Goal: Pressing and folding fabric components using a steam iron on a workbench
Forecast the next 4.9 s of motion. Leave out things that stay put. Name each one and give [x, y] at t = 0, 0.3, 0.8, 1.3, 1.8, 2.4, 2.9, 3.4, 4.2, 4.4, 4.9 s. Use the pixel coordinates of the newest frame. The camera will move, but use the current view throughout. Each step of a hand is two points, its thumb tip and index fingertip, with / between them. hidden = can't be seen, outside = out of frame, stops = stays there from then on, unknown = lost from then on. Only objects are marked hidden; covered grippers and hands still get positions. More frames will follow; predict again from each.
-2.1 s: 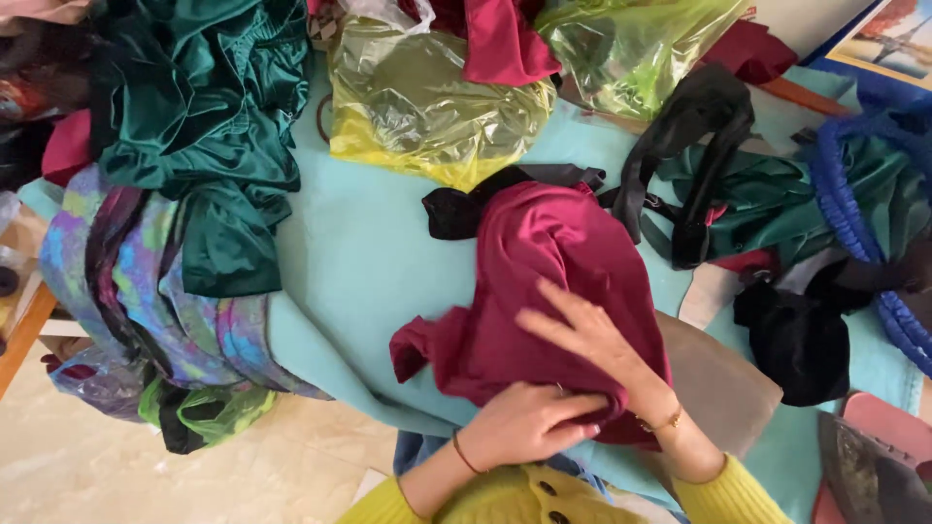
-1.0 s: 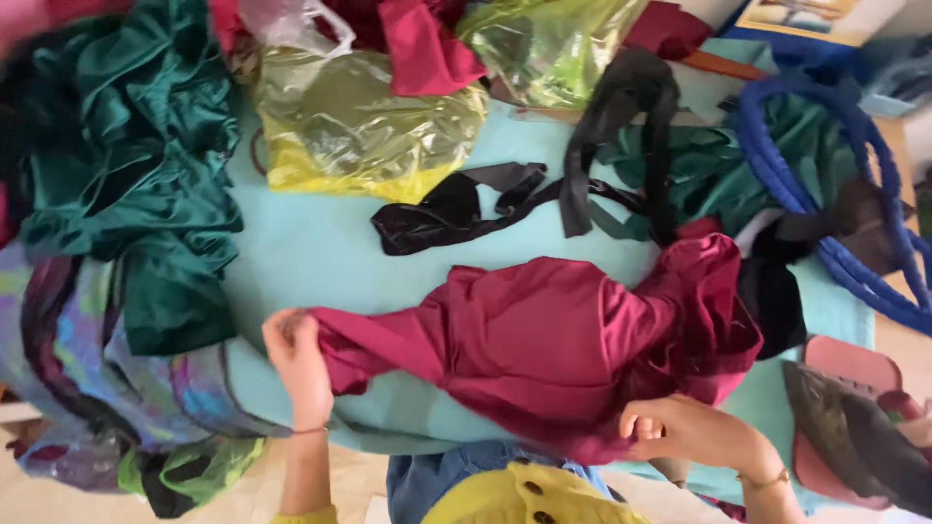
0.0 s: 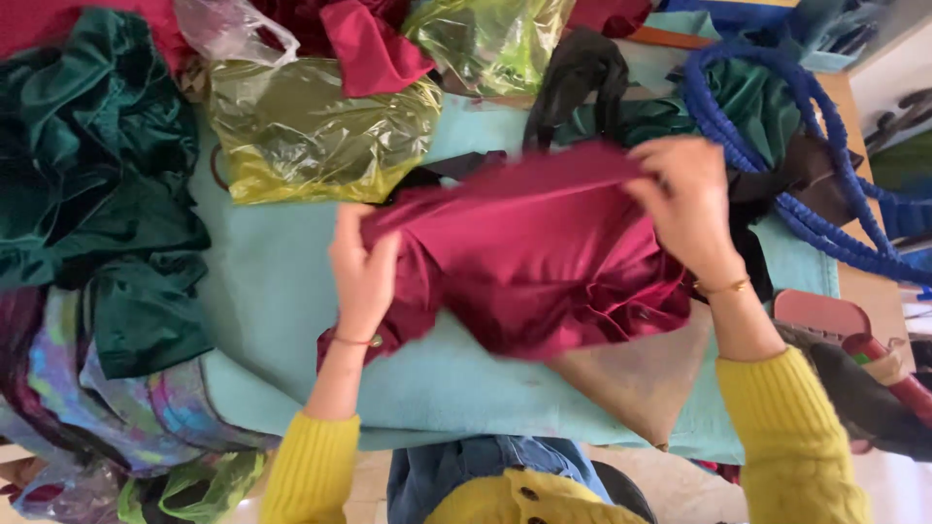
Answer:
burgundy long-sleeved garment: [517, 255] [473, 255] [469, 278] [463, 280] [504, 295] [531, 312] [545, 330] [449, 192] [435, 244] [437, 227] [439, 249]
left hand: [395, 237]/[388, 221] [374, 329]/[364, 303] [515, 350]/[476, 336] [572, 380]/[565, 376] [622, 417]/[603, 385] [626, 429]/[608, 420] [460, 277]/[480, 255] [184, 112]/[180, 90] [484, 280]/[504, 248] [485, 254]/[490, 241] [495, 277]/[499, 268]
right hand: [615, 192]/[636, 182] [588, 287]/[596, 275] [533, 320]/[529, 314] [511, 311]/[504, 313] [529, 323]/[521, 318] [610, 360]/[599, 346] [675, 376]/[662, 353] [887, 339]/[916, 344] [720, 366]/[730, 377] [777, 386]/[787, 384] [730, 405]/[717, 405]

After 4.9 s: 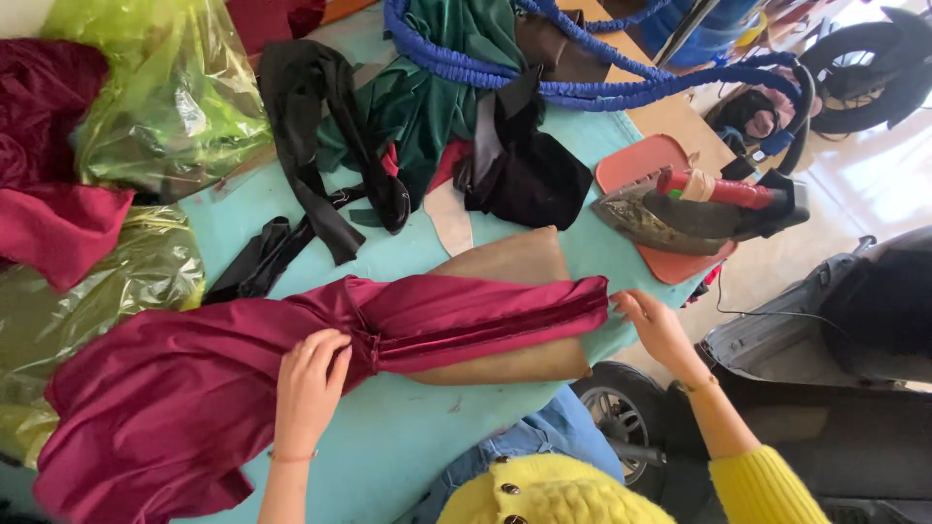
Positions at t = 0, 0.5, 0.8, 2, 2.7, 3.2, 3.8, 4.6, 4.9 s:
burgundy long-sleeved garment: [277, 371] [258, 375] [236, 390] [226, 417] outside [193, 508] [281, 413] [275, 421] [257, 417]
left hand: [351, 352]/[349, 340] [365, 336]/[364, 321] [341, 323]/[338, 325] [389, 312]/[396, 309] [320, 373]/[303, 377] [372, 445]/[330, 469] [395, 306]/[376, 301] [432, 353]/[404, 307] [462, 363]/[443, 317]
right hand: [620, 296]/[613, 299] [608, 281]/[614, 276] [654, 255]/[661, 254] [805, 207]/[788, 230] [772, 195]/[762, 169] [754, 282]/[731, 299] [648, 258]/[657, 269] [584, 257]/[600, 271] [573, 252]/[570, 246]

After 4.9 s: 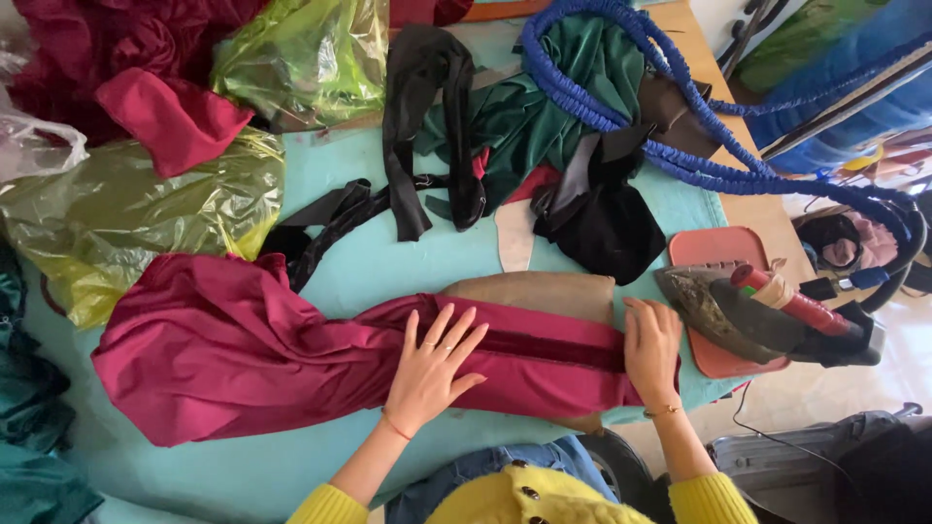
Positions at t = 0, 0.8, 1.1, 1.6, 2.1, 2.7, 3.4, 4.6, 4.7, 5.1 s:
burgundy long-sleeved garment: [320, 352] [254, 354] stops
black pressing cloth: [604, 215] [549, 245] [581, 261] [601, 256] [521, 347] [511, 345] stops
steam iron with red handle: [757, 313] [757, 313] [757, 313] [757, 313] [757, 313] [757, 313] [719, 357] [518, 406] [496, 393] [537, 388]
left hand: [488, 375]/[487, 325] [533, 331]/[515, 274] [559, 271]/[557, 260] [420, 219]/[436, 221] [466, 431]/[444, 411] [476, 378]/[453, 331] [453, 386]/[434, 346] [386, 369]/[399, 339] [378, 370]/[397, 339] [373, 365]/[396, 336]
right hand: [627, 310]/[626, 303] [562, 260]/[558, 251] [585, 275]/[585, 245] [715, 233]/[717, 225] [639, 432]/[637, 388] [628, 409]/[635, 356] [722, 315]/[726, 271] [507, 384]/[524, 339] [477, 372]/[498, 334] [513, 373]/[536, 342]

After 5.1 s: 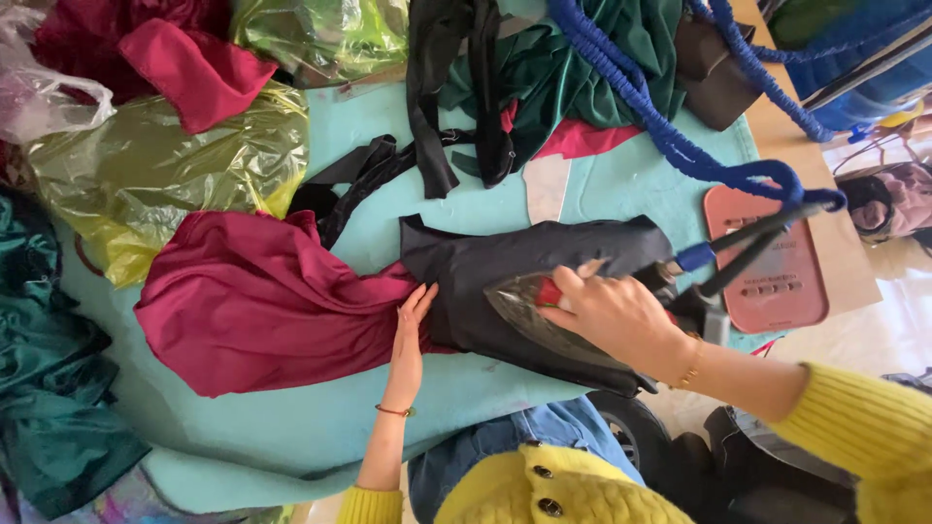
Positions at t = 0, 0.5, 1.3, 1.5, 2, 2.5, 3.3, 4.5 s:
burgundy long-sleeved garment: [284, 306] [284, 306] [284, 306] [284, 306] [284, 306] [284, 306] [284, 306] [338, 302]
black pressing cloth: [524, 284] [524, 284] [524, 284] [524, 284] [524, 284] [524, 284] [604, 237] [659, 119]
steam iron with red handle: [582, 310] [535, 298] [649, 323] [650, 325] [748, 316] [813, 271] [828, 260] [828, 260]
left hand: [402, 312]/[422, 286] [392, 311]/[419, 284] [410, 316]/[424, 288] [431, 318]/[427, 288] [487, 355]/[476, 327] [486, 345]/[486, 349] [509, 265]/[494, 244] [440, 270]/[430, 248]
right hand: [543, 316]/[567, 285] [484, 305]/[507, 275] [598, 335]/[630, 307] [598, 339]/[630, 308] [728, 296]/[742, 285] [791, 237]/[811, 224] [689, 196]/[690, 179] [647, 295]/[653, 309]

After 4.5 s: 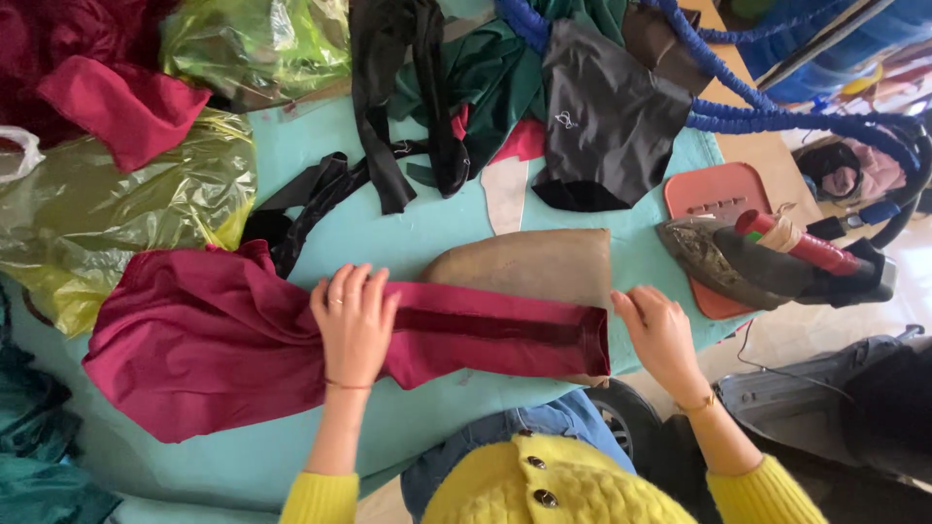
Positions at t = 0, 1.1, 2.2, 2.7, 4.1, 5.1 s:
burgundy long-sleeved garment: [299, 338] [322, 335] [251, 343] stops
black pressing cloth: [609, 119] [609, 119] [604, 116] [555, 176] [536, 197] [511, 302]
left hand: [400, 296]/[387, 274] [485, 306]/[471, 260] [499, 305]/[489, 259] [503, 203]/[506, 194] [414, 164]/[405, 208] [493, 337]/[470, 290]
right hand: [613, 301]/[621, 314] [643, 283]/[637, 268] [591, 198]/[594, 186] [514, 248]/[522, 189] [654, 189]/[666, 175] [631, 318]/[641, 269]

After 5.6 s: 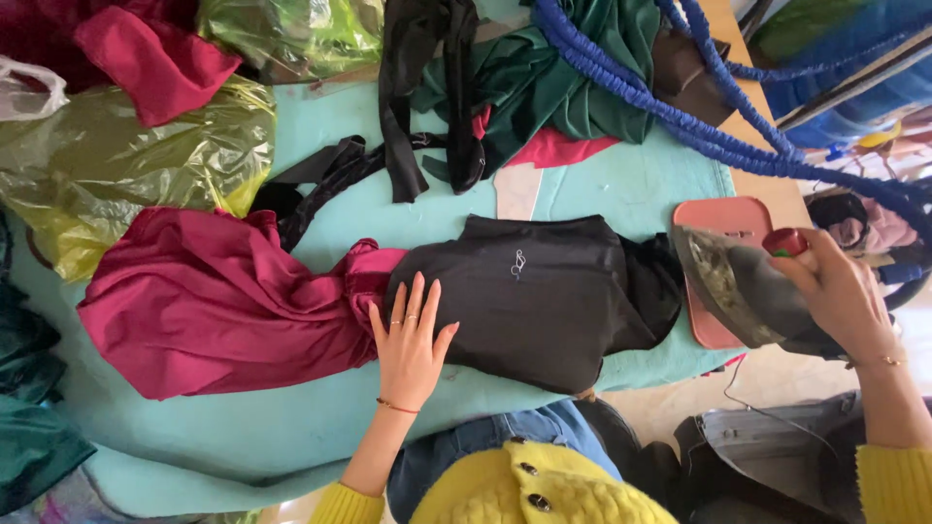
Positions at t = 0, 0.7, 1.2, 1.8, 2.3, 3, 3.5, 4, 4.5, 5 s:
black pressing cloth: [527, 298] [527, 298] [527, 298] [527, 298] [527, 298] [527, 298] [527, 298] [527, 298] [545, 307] [640, 288]
steam iron with red handle: [779, 291] [519, 293] [586, 317] [571, 311] [548, 305] [600, 320] [615, 323] [768, 315] [786, 298] [798, 305]
left hand: [457, 326]/[437, 285] [426, 310]/[419, 283] [431, 309]/[422, 282] [429, 307]/[423, 283] [420, 305]/[419, 281] [419, 305]/[416, 280] [433, 311]/[420, 282] [410, 305]/[392, 281] [417, 300]/[422, 300] [581, 385]/[581, 383]
right hand: [772, 268]/[784, 245] [481, 302]/[517, 279] [565, 332]/[593, 296] [542, 330]/[570, 298] [518, 324]/[535, 286] [574, 335]/[603, 302] [589, 342]/[614, 304] [756, 301]/[770, 280] [772, 277]/[780, 259] [695, 274]/[667, 235]

